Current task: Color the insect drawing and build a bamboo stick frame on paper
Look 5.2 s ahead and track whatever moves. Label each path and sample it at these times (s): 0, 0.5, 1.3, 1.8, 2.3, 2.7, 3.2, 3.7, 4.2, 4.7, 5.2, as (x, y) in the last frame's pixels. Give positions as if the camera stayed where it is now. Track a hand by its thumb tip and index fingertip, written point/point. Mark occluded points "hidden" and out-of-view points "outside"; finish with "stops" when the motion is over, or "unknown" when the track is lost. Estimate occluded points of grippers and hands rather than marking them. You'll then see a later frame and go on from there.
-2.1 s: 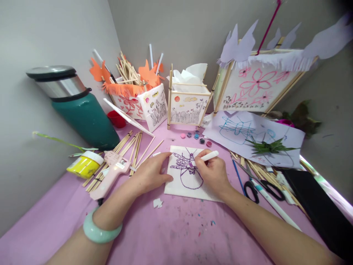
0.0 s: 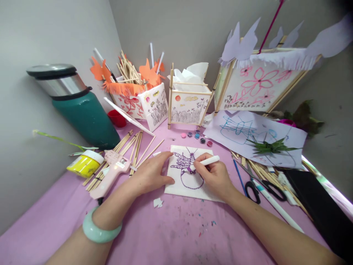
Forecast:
white marker with purple tip: (205, 163) (205, 162) (219, 156) (224, 162) stops
right hand: (195, 163)/(197, 168) (196, 162)/(197, 166) (208, 156)/(210, 161) (215, 159)/(216, 165) (212, 160)/(213, 165) (213, 161)/(214, 165) (213, 160)/(214, 165) (215, 160)/(216, 165) stops

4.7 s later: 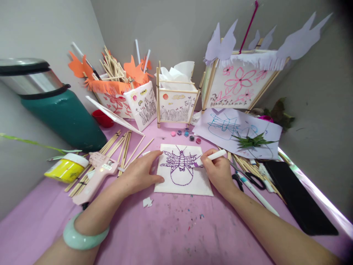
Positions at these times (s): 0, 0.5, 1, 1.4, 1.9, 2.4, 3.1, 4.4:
white paper panel with purple insect drawing: (183, 169) (183, 169) (183, 169) (183, 169) (183, 169) (183, 169) (179, 163) (175, 176)
white marker with purple tip: (211, 157) (211, 157) (210, 159) (211, 159) (220, 153) (224, 158) (229, 155) (219, 159)
left hand: (163, 176)/(162, 152) (164, 176)/(163, 153) (164, 176)/(162, 152) (164, 176)/(163, 153) (163, 175)/(161, 152) (161, 160)/(160, 152) (156, 151)/(160, 148) (155, 150)/(155, 151)
right hand: (202, 157)/(203, 161) (203, 157)/(204, 162) (202, 159)/(203, 163) (203, 159)/(204, 163) (211, 150)/(210, 154) (218, 152)/(218, 159) (225, 156)/(223, 144) (214, 160)/(221, 155)

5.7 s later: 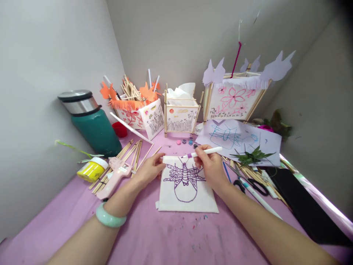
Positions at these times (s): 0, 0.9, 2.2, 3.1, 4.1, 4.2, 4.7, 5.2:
white marker with purple tip: (204, 152) (202, 158) stops
right hand: (197, 147)/(198, 151) (194, 155)/(195, 161) stops

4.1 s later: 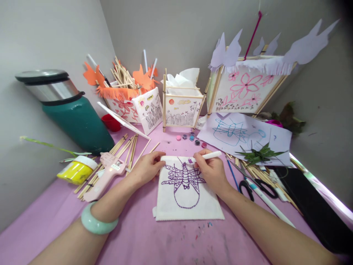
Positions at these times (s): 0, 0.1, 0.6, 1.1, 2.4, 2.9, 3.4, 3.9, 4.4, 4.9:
white paper panel with purple insect drawing: (188, 188) (188, 188) (188, 188) (188, 188) (188, 188) (188, 188) (188, 188) (188, 188) (191, 182) (194, 174)
white marker with purple tip: (205, 157) (205, 157) (205, 157) (206, 158) (206, 158) (214, 156) (230, 148) (230, 174) (231, 171) (232, 169)
left hand: (166, 162)/(167, 155) (166, 162)/(167, 155) (166, 162)/(167, 155) (166, 162)/(167, 156) (166, 163)/(167, 156) (166, 159)/(167, 152) (165, 154)/(166, 146) (165, 154)/(166, 146) (164, 154)/(165, 141) (171, 159)/(173, 162)
right hand: (196, 154)/(196, 161) (195, 154)/(196, 161) (196, 154)/(196, 162) (196, 155)/(197, 162) (197, 155)/(198, 163) (205, 151)/(203, 158) (220, 143)/(216, 139) (245, 178)/(223, 160) (219, 153)/(213, 149) (230, 152)/(224, 147)

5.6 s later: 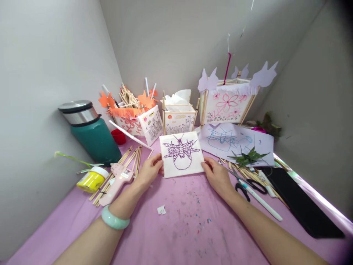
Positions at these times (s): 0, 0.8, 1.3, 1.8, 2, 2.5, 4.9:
white paper panel with purple insect drawing: (182, 155) (186, 150) stops
left hand: (166, 160)/(168, 154) (167, 162)/(167, 149) (154, 155)/(158, 150) (139, 147)/(139, 141) (141, 149)/(136, 138) (140, 144)/(139, 135) unknown

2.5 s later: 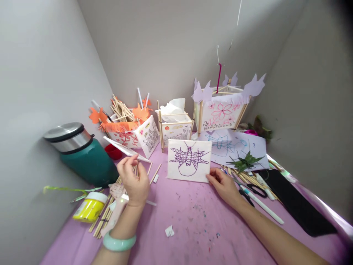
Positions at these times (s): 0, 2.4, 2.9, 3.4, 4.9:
white paper panel with purple insect drawing: (189, 160) (187, 160) (189, 157) (188, 158) (165, 140)
white paper panel with red flower drawing: (126, 150) (126, 150) (126, 150) (126, 150) (140, 149)
right hand: (208, 175)/(206, 174) (206, 175)/(205, 174) (205, 172)/(206, 171) (204, 175)/(204, 175) (179, 150)/(179, 155)

